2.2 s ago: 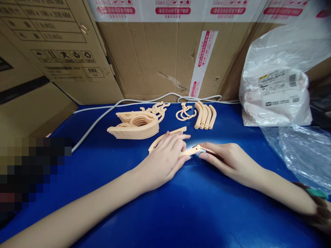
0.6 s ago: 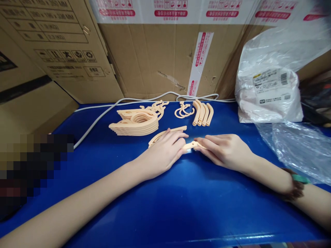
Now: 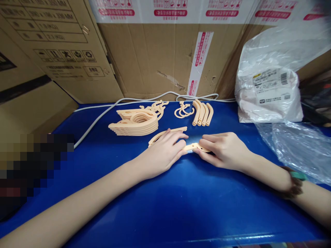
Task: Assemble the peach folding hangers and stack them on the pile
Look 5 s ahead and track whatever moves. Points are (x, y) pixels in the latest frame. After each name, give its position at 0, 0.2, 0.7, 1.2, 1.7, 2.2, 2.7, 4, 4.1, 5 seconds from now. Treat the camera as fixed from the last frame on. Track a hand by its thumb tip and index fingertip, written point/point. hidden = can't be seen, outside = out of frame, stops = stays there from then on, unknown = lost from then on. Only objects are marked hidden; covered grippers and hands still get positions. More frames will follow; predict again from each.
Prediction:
peach folding hanger: (179, 141) (179, 141) (180, 143) (181, 144) (181, 147) (180, 151) (180, 150) (180, 149) (179, 149) (177, 145)
left hand: (186, 151)/(186, 152) (186, 152)/(186, 152) (187, 155)/(185, 155) (187, 156)/(185, 158) (189, 161)/(184, 158) (173, 144)/(183, 138) (174, 142)/(181, 135) (175, 142)/(180, 134) (174, 141)/(180, 134) (166, 135)/(178, 133)
right hand: (197, 150)/(206, 153) (196, 151)/(207, 155) (194, 155)/(210, 158) (194, 157)/(209, 159) (194, 162)/(208, 161) (197, 170)/(210, 165) (194, 176)/(208, 167) (194, 174)/(190, 166) (195, 173)/(188, 165) (196, 164)/(185, 163)

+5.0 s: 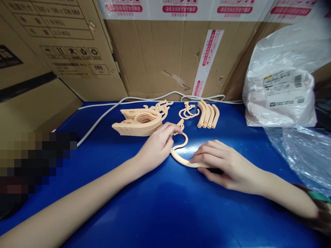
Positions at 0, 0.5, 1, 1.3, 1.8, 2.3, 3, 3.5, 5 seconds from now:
peach folding hanger: (182, 147) (182, 148) (184, 147) (190, 149) (191, 148) (195, 151) (196, 151) (176, 118) (138, 116)
left hand: (170, 136)/(183, 135) (171, 135)/(184, 137) (172, 136)/(184, 137) (175, 147)/(191, 138) (192, 166)/(189, 129) (197, 170)/(191, 136) (197, 171)/(194, 135) (175, 134)/(180, 98) (141, 124)/(138, 102)
right hand: (202, 169)/(190, 166) (205, 160)/(191, 158) (203, 152)/(198, 147) (203, 151)/(199, 143) (198, 163)/(194, 139) (207, 146)/(209, 154) (207, 147)/(212, 155) (213, 143)/(205, 140) (206, 156)/(196, 148)

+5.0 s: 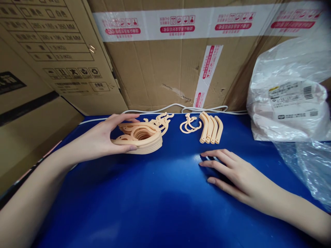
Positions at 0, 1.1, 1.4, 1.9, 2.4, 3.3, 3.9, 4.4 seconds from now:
peach curved hanger arm: (215, 128) (215, 128) (215, 128) (215, 128) (215, 128) (215, 128) (217, 128) (244, 167)
peach curved hanger arm: (220, 129) (220, 129) (220, 129) (220, 129) (220, 129) (220, 129) (221, 129) (247, 162)
left hand: (139, 145)/(138, 118) (125, 149)/(126, 117) (128, 146)/(128, 120) (129, 147)/(128, 123) (126, 148)/(125, 112) (188, 185)/(191, 160) unknown
right hand: (211, 179)/(200, 168) (211, 179)/(200, 168) (211, 178)/(200, 168) (211, 179)/(199, 168) (211, 179)/(200, 168) (215, 163)/(208, 157) (216, 126)/(223, 122) (245, 168)/(248, 161)

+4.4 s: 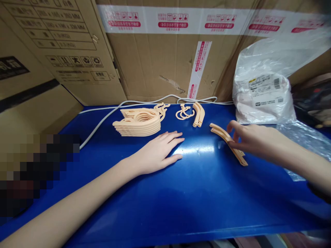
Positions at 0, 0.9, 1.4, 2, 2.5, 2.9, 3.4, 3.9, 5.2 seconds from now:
peach curved hanger arm: (228, 143) (191, 152) (191, 152) (191, 151) (191, 151) (191, 151) (193, 153) (193, 153) (198, 160)
peach curved hanger arm: (230, 139) (192, 148) (192, 147) (192, 147) (191, 147) (191, 147) (196, 150) stops
peach hanger hook: (188, 112) (188, 112) (186, 112) (183, 114) (182, 110) (183, 100) (195, 127) (184, 129) (185, 133)
left hand: (183, 158)/(185, 140) (182, 151)/(182, 147) (182, 151)/(181, 147) (181, 151)/(181, 147) (182, 152)/(180, 148) (182, 152)/(181, 148) (186, 152)/(179, 140) (179, 144)/(176, 144) (182, 159)/(178, 157)
right hand: (228, 144)/(230, 139) (188, 114)/(186, 110) (183, 115)/(182, 115) (178, 119)/(177, 116) (180, 117)/(183, 119) (187, 105)/(188, 107) (196, 119)/(197, 118) (191, 131)/(183, 122) (189, 137)/(186, 137)

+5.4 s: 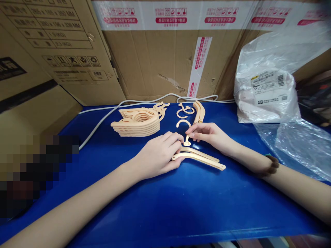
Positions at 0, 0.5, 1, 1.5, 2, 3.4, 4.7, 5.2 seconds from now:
peach curved hanger arm: (199, 158) (187, 141) (155, 143) (158, 147) (166, 146) (159, 143) stops
left hand: (184, 156)/(179, 156) (172, 127)/(171, 130) (179, 144)/(167, 148) (178, 149)/(168, 152) (178, 146)/(174, 149) (178, 147)/(173, 145) (173, 146)/(180, 140) (174, 146)/(180, 139)
right hand: (189, 136)/(186, 134) (189, 135)/(187, 133) (190, 134)/(185, 133) (189, 133)/(187, 132) (191, 134)/(186, 129) (188, 138)/(184, 137) (188, 139)/(186, 142) (188, 139)/(186, 142)

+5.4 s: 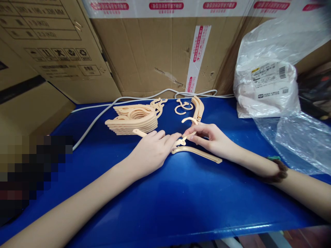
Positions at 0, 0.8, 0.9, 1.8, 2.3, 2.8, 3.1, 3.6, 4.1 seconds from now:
peach curved hanger arm: (157, 140) (160, 150) (159, 151) (156, 154) (157, 156) (154, 159) (155, 159) (157, 158) (159, 159)
peach hanger hook: (189, 129) (176, 125) (175, 125) (171, 126) (174, 126) (176, 129) (176, 129) (173, 125) (176, 126)
left hand: (173, 144)/(178, 136) (177, 138)/(176, 141) (177, 139)/(176, 141) (175, 139)/(176, 138) (176, 139)/(179, 137) (176, 142)/(179, 141) (177, 143)/(179, 143) stops
right hand: (187, 137)/(183, 140) (186, 153)/(184, 149) (186, 149)/(184, 148) (186, 148)/(197, 153) (187, 149)/(195, 151) (186, 150)/(189, 147) (187, 152)/(184, 148) (184, 149)/(189, 152) (184, 149)/(190, 153)

